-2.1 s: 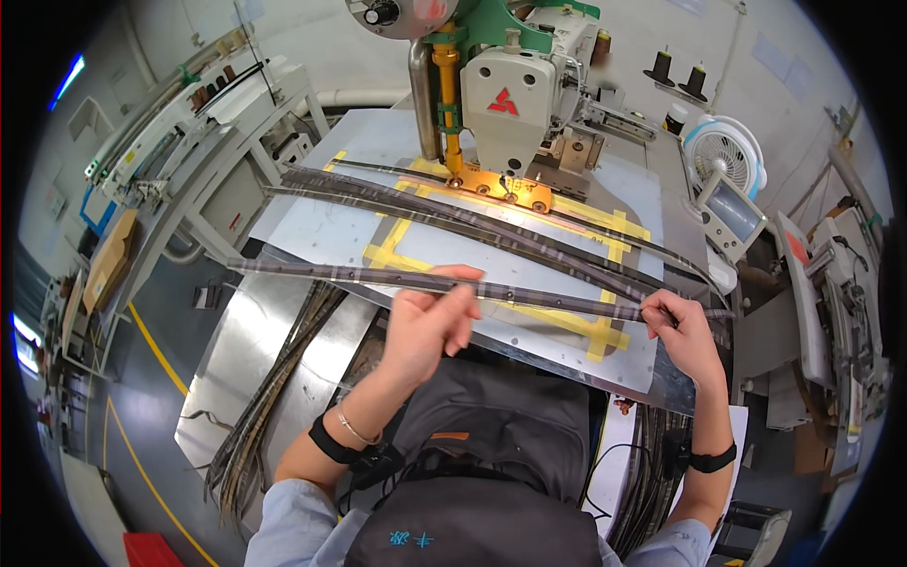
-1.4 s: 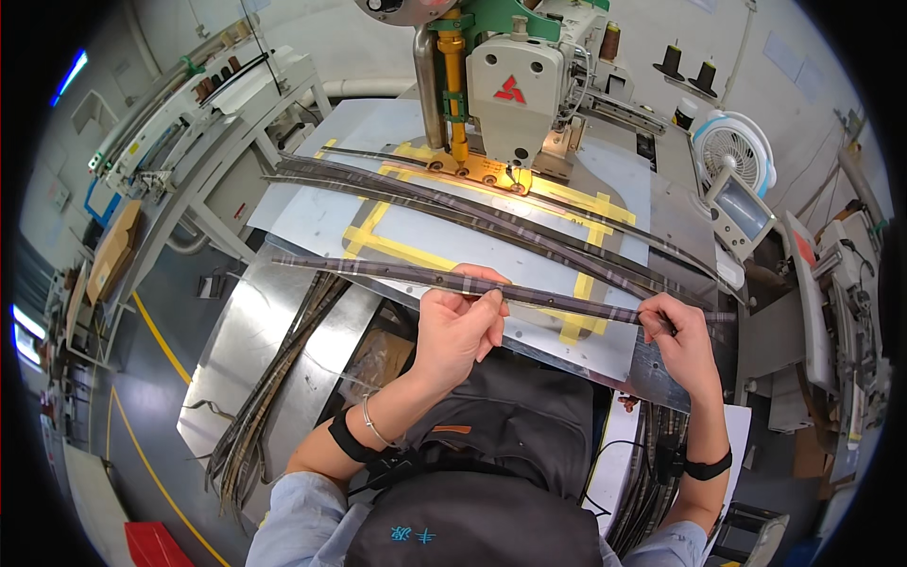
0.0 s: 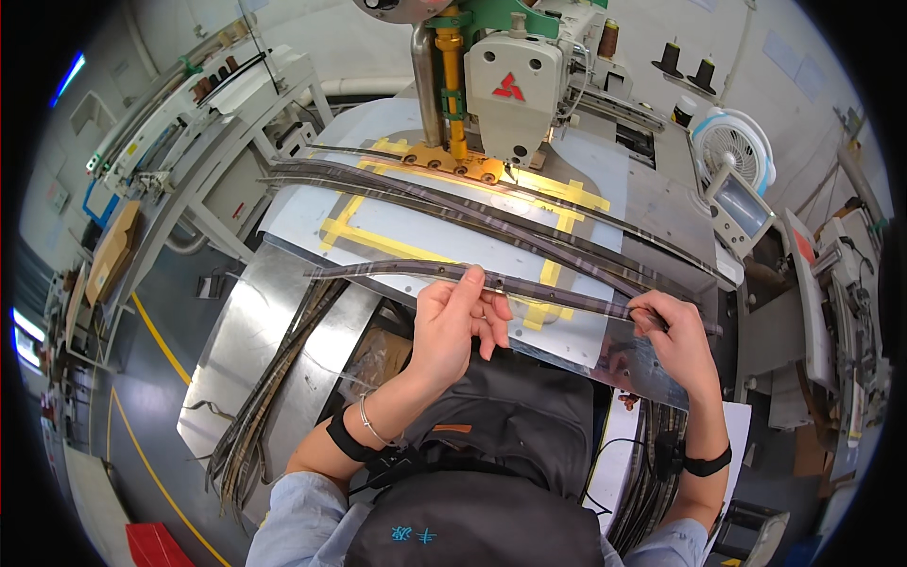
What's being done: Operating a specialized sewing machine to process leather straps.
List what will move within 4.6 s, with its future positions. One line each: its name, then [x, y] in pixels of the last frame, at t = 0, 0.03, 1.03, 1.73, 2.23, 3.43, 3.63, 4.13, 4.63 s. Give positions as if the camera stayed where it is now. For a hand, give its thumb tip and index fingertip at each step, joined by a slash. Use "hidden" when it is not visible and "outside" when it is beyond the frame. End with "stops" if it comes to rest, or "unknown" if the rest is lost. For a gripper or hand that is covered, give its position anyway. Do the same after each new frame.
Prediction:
dark patterned leather strap: [499, 283] [498, 282] [505, 302] [416, 262] [333, 230] [321, 225] [335, 236] [337, 259] [334, 273]
small black thread snips: [656, 319] [653, 317] [583, 304] [526, 271] [485, 261] [487, 276] [469, 274] [454, 172] [459, 169]
left hand: [475, 265]/[498, 302] [476, 265]/[498, 304] [525, 301]/[533, 341] [393, 245]/[411, 290] [295, 208]/[325, 217] [328, 229]/[336, 218] [324, 228]/[338, 222] [256, 242]/[270, 243] [175, 280]/[187, 277]
right hand: [642, 321]/[634, 304] [640, 318]/[633, 301] [554, 311]/[553, 312] [489, 285]/[485, 284] [451, 285]/[460, 270] [469, 291]/[473, 274] [448, 290]/[456, 274] [447, 178]/[461, 173] [451, 175]/[461, 175]

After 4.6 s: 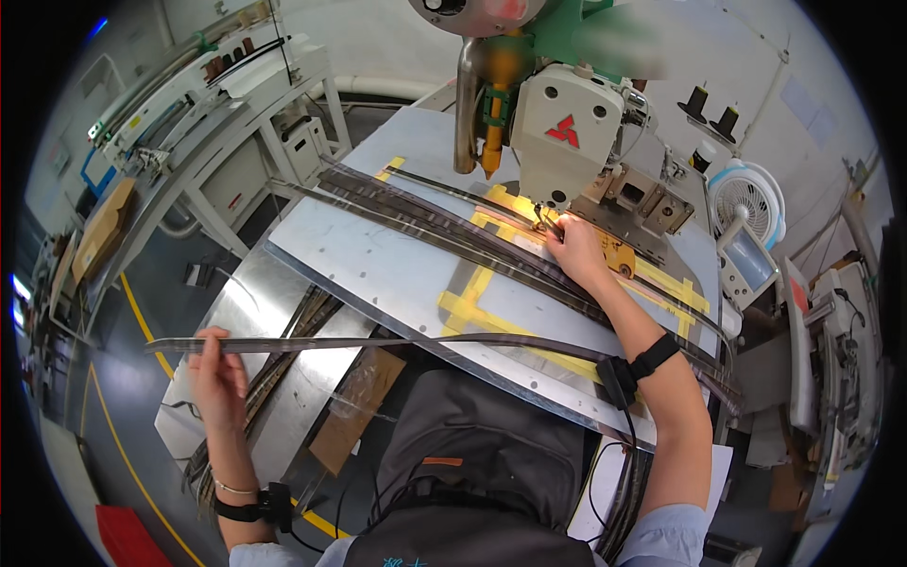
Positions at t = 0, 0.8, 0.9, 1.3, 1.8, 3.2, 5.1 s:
dark patterned leather strap: [425, 340] hidden [59, 402] [246, 346] hidden hidden hidden
bunch of dark leather straps: [517, 259] [517, 259] [517, 259] [517, 259] [524, 259] [528, 276] [525, 261]
small black thread snips: [554, 230] [570, 230] [571, 232] [612, 257] [661, 323] [657, 317] [648, 310]
right hand: [546, 235]/[554, 235] [562, 235]/[571, 234] [563, 235]/[570, 236] [599, 259]/[610, 261] [646, 326]/[653, 318] [645, 330]/[654, 315] [641, 321]/[639, 305]

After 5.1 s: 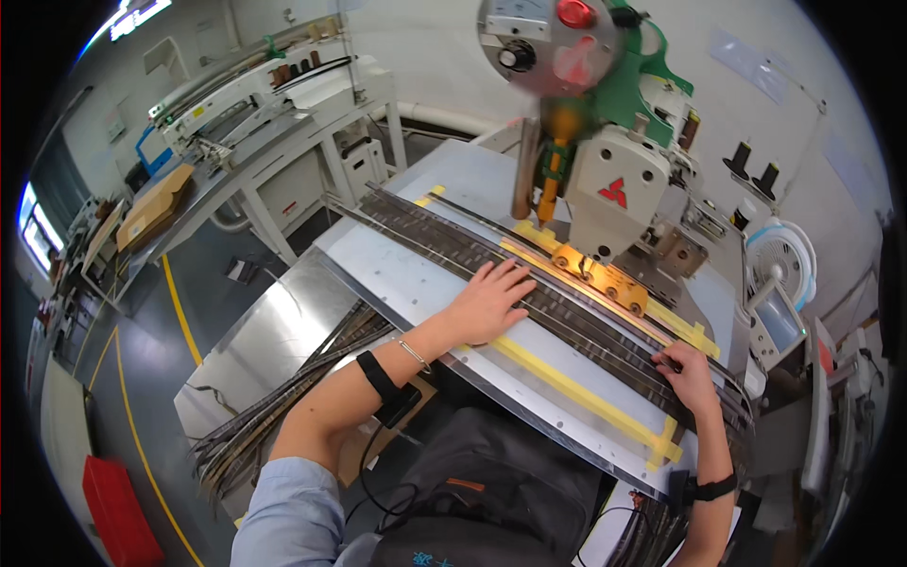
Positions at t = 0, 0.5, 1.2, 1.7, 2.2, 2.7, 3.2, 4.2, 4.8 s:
small black thread snips: [669, 363] [678, 377] [638, 355] [559, 271] [552, 292] [609, 340] [604, 344] [604, 301] hidden
left hand: [522, 311]/[531, 282] [519, 308]/[523, 276] [529, 296]/[534, 266] [532, 307]/[527, 261] [529, 307]/[524, 261] [522, 303]/[520, 258] [519, 302]/[521, 257] [534, 319]/[533, 272] [538, 322]/[535, 272]
right hand: [661, 373]/[661, 356] [677, 386]/[678, 365] [628, 368]/[633, 338] [560, 281]/[565, 271] [548, 300]/[554, 282] [610, 358]/[605, 333] [609, 363]/[602, 339] [600, 312]/[606, 300] [647, 296]/[651, 290]

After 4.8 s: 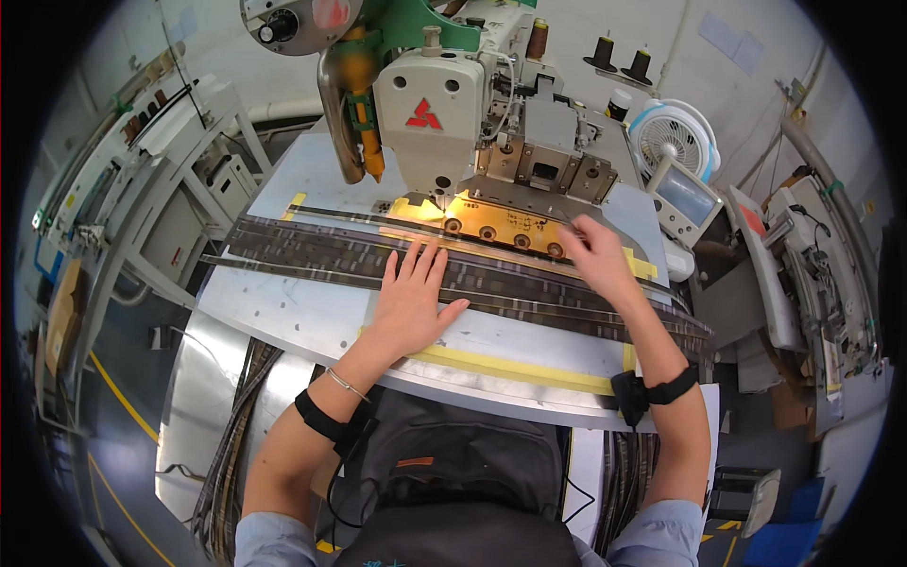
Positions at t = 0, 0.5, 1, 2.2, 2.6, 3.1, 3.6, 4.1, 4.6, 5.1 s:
dark patterned leather strap: [489, 242] [497, 255] [467, 336] [454, 314] stops
dark patterned leather strap: hidden hidden hidden [476, 242] [480, 240] [483, 243] [499, 250] [495, 251] [512, 256] [514, 261]
left hand: [461, 302]/[438, 251] [483, 295]/[459, 260] [430, 306]/[438, 322] [366, 246]/[345, 221] [360, 239]/[336, 218] [351, 244]/[336, 221] [349, 245]/[334, 218] [429, 277]/[427, 233] [452, 283]/[460, 249] [457, 285]/[456, 246]
right hand: [567, 238]/[568, 230] [603, 297]/[606, 284] [499, 336]/[479, 319] [641, 305]/[644, 286] [665, 299]/[667, 288] [631, 297]/[616, 282] [530, 302]/[522, 264] [532, 300]/[525, 267] [602, 312]/[593, 283] [636, 307]/[633, 281]

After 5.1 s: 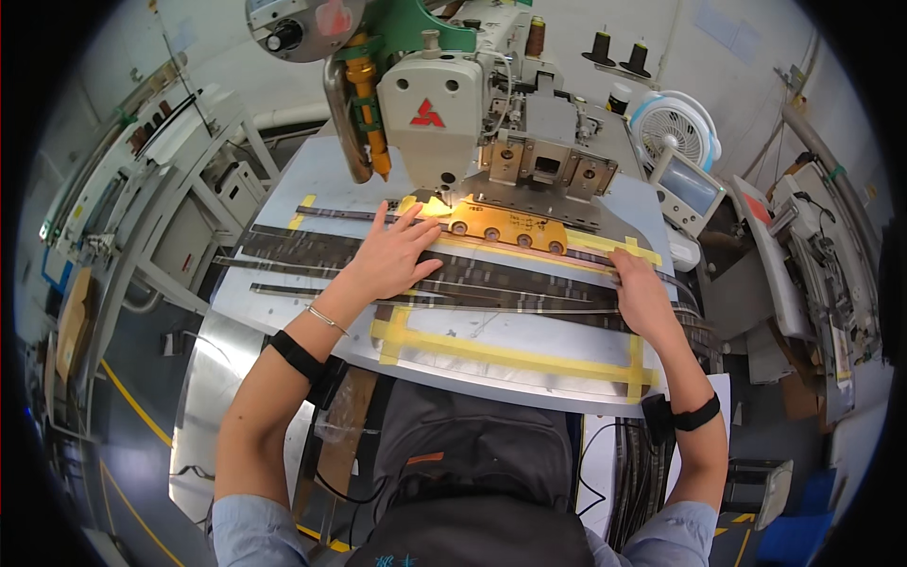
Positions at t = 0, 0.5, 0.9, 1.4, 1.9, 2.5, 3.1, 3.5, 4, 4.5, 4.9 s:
dark patterned leather strap: [451, 302] [468, 299] [470, 303] [454, 284] [462, 285] [473, 289] [479, 301] [427, 339] hidden [267, 514] [307, 438]
dark patterned leather strap: [499, 245] [505, 227] stops
left hand: [435, 264]/[435, 228] [508, 369]/[508, 365] [412, 319]/[446, 312] [412, 322]/[442, 312] [423, 335]/[435, 331] [438, 339]/[443, 314] [458, 351]/[459, 321] [204, 415]/[223, 385] unknown
right hand: [619, 282]/[614, 256] [604, 325]/[606, 312] [650, 343]/[653, 330] [654, 329]/[656, 317] [680, 304]/[676, 291] [714, 305]/[712, 279] [709, 311]/[708, 288] [665, 347]/[662, 330] [641, 305]/[634, 280] stops

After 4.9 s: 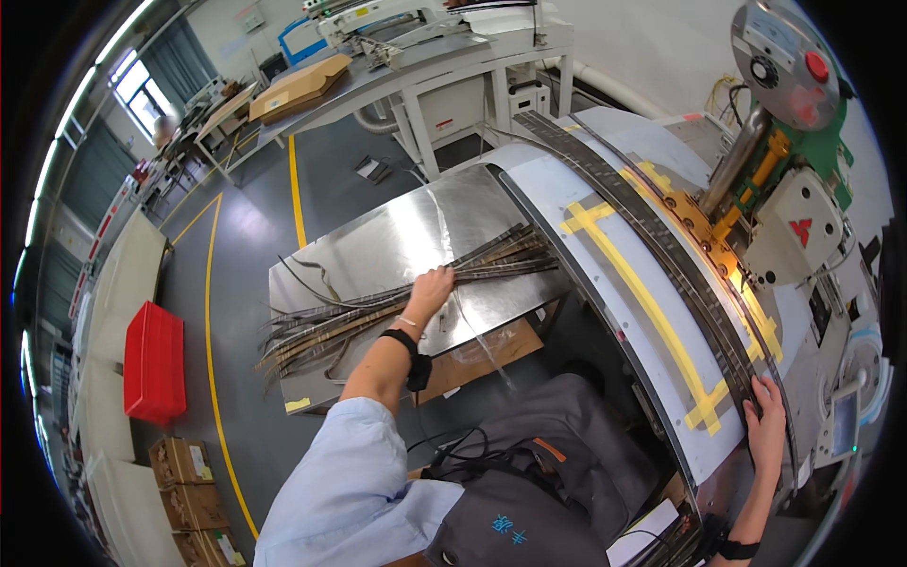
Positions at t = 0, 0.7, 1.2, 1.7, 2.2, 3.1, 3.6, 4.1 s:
bunch of dark leather straps: [677, 262] [677, 262] [677, 262] [677, 262] [677, 262] [677, 262] [655, 251] [663, 251]
small black thread snips: hidden hidden hidden hidden [679, 217] [696, 244] [699, 272] hidden
left hand: [445, 281]/[444, 276] [399, 248]/[393, 243] [560, 196]/[573, 168] [620, 214]/[629, 190] [617, 214]/[626, 184] [620, 209]/[627, 192] [614, 197]/[617, 177] [616, 208]/[633, 189]
right hand: [751, 405]/[758, 380] [750, 408]/[759, 384] [741, 393]/[752, 381] [737, 331]/[734, 320] [676, 219]/[684, 223] [689, 246]/[697, 249] [684, 276]/[694, 277] [688, 327]/[697, 309]

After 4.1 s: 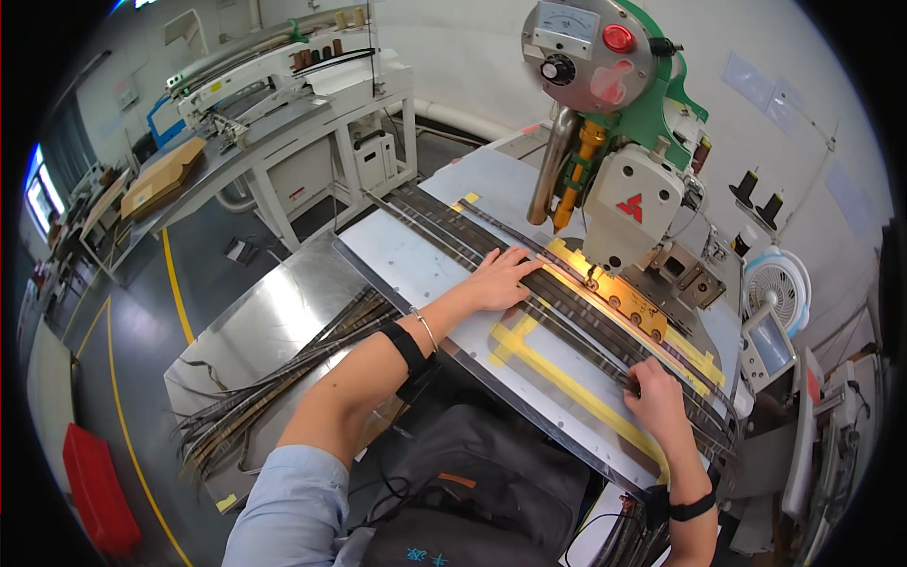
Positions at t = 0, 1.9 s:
bunch of dark leather straps: [574, 310] [609, 348]
left hand: [523, 291]/[537, 263] [499, 278]/[516, 254]
right hand: [628, 396]/[634, 378] [741, 466]/[744, 458]

